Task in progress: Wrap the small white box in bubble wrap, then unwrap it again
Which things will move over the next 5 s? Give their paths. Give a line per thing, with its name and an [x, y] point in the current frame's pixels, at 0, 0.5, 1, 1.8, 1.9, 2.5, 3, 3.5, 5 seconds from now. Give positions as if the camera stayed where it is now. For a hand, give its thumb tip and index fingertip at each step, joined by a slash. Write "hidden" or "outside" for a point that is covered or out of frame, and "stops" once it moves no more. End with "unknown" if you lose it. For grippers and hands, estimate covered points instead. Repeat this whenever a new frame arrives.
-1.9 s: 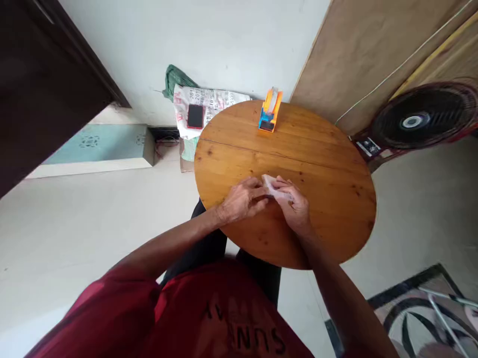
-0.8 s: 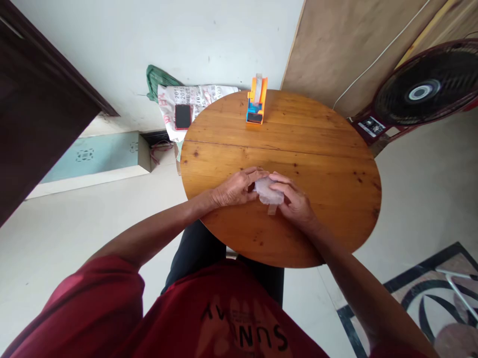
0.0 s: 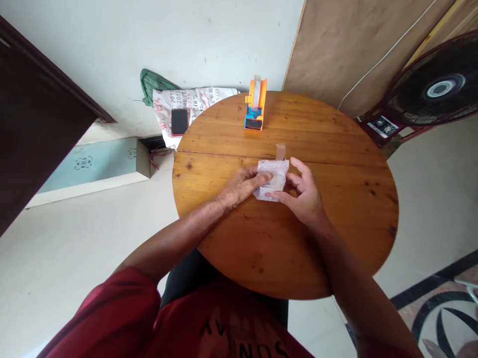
sheet of bubble wrap: [272, 179] [268, 179] [269, 183] [269, 182] [271, 182] [273, 187] [269, 188] stops
left hand: [274, 175]/[277, 176] [272, 172]/[273, 176] [274, 176]/[274, 176] [275, 177]/[280, 171] [279, 185]/[282, 171] [280, 188]/[282, 178] [274, 187]/[277, 179] [278, 191]/[278, 184] [277, 181]/[276, 186]
right hand: [270, 194]/[289, 159] [268, 193]/[271, 173] [268, 195]/[269, 181] [277, 187]/[280, 167] [278, 185]/[288, 160] [277, 187]/[286, 166] [279, 189]/[285, 169] [283, 191]/[285, 177] [281, 194]/[270, 187]

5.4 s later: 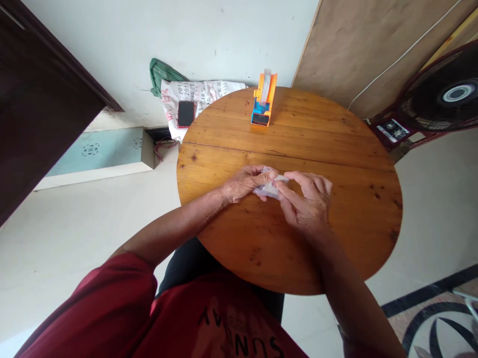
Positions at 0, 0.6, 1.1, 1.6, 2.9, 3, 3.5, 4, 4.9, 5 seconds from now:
left hand: [280, 173]/[281, 179] [278, 174]/[283, 174] [279, 175]/[283, 175] [275, 177]/[275, 178] [268, 183]/[276, 172] [266, 179]/[272, 165] [274, 180]/[269, 176] [271, 181]/[261, 180] [273, 186]/[271, 178] [272, 186]/[271, 179]
right hand: [282, 195]/[273, 186] [276, 201]/[294, 165] [277, 195]/[289, 173] [273, 196]/[279, 173] [273, 197]/[276, 176] [274, 197]/[276, 175] [275, 198]/[280, 171] [273, 194]/[274, 173] [271, 199]/[273, 173] [271, 200]/[273, 173]

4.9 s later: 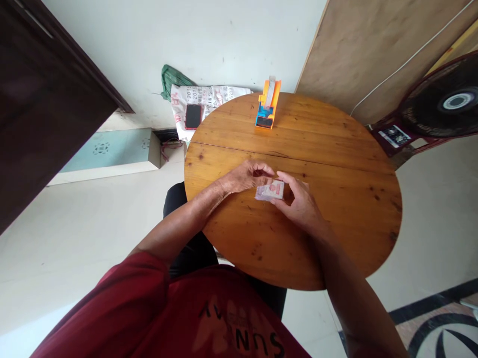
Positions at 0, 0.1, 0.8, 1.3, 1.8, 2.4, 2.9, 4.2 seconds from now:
small white box with red print: [272, 189] [271, 189] [271, 192] [274, 194] [270, 193] [273, 193] [278, 196] [266, 215]
sheet of bubble wrap: [270, 189] [269, 189] [271, 190] [271, 192] [270, 192] [272, 191] [281, 191] [278, 194]
left hand: [275, 184]/[273, 178] [274, 184]/[273, 178] [273, 170]/[270, 168] [271, 179]/[272, 174] [272, 182]/[273, 177] [274, 196]/[276, 179] [272, 209]/[290, 168] [276, 188]/[269, 189]
right hand: [273, 197]/[276, 173] [273, 198]/[275, 173] [283, 197]/[286, 169] [280, 191]/[278, 190] [277, 190]/[273, 192] [288, 184]/[282, 189] [310, 178]/[303, 182] [327, 162]/[321, 164]

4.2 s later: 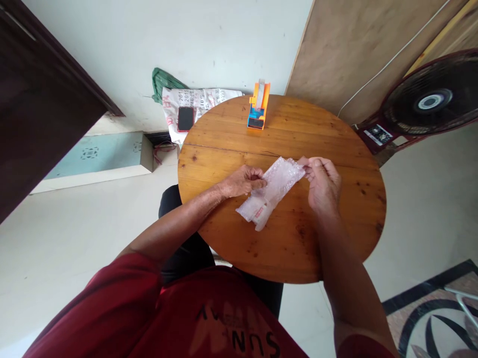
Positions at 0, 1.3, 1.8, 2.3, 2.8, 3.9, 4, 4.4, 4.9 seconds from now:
small white box with red print: [258, 211] [263, 193] stops
sheet of bubble wrap: [271, 191] [266, 186] [270, 180] [272, 183] [270, 183] [267, 176] [268, 175] [267, 172] [263, 174]
left hand: [269, 185]/[262, 187] [263, 160]/[256, 172] [264, 157]/[257, 171] [272, 171]/[259, 170] [265, 167]/[258, 170] [245, 158]/[243, 150] [244, 157]/[242, 148] [239, 158]/[239, 144] [240, 153]/[241, 140]
right hand: [316, 159]/[310, 161] [296, 171]/[293, 180] [289, 170]/[287, 170] [289, 168]/[283, 171] [288, 169]/[280, 171] [292, 177]/[295, 170] [294, 175]/[297, 167] [294, 170]/[300, 159] [304, 173]/[304, 163]

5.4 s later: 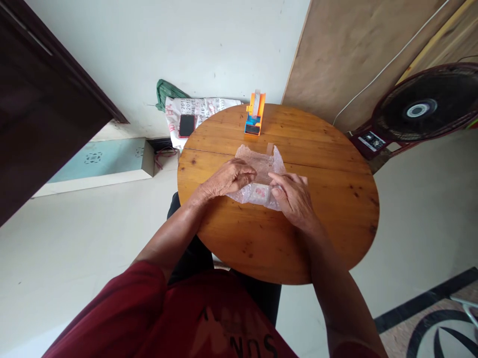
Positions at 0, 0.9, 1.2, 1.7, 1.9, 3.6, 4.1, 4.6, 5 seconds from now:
sheet of bubble wrap: [259, 177] [262, 189] [259, 192] [259, 192] [259, 193] hidden [254, 185] [258, 186] [258, 189]
left hand: [255, 178]/[255, 182] [248, 221]/[242, 227] [250, 214]/[247, 215] [255, 216]/[257, 174] [254, 218]/[257, 174] unknown
right hand: [275, 188]/[265, 177] [276, 209]/[277, 211] [276, 195]/[273, 182] [280, 190]/[274, 180] [275, 194]/[271, 180] [250, 201]/[238, 197] [255, 198]/[253, 188] [268, 202]/[268, 182] [265, 201]/[269, 181]

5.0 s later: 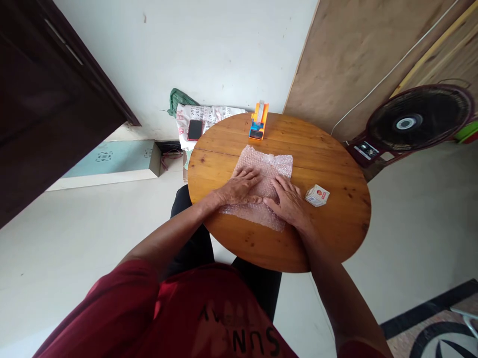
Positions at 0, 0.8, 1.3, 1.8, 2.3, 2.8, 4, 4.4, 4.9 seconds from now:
left hand: [262, 201]/[263, 177] [260, 190]/[263, 171] [256, 206]/[261, 190] [243, 208]/[248, 192] [261, 218]/[268, 203] [261, 221]/[267, 205] [272, 225]/[276, 202] stops
right hand: [267, 198]/[271, 180] [266, 197]/[274, 178] [274, 190]/[277, 178] [279, 190]/[278, 178] [280, 190]/[279, 178] [282, 189]/[280, 179] [282, 188]/[281, 177] [289, 188]/[283, 181] [314, 199]/[317, 189]

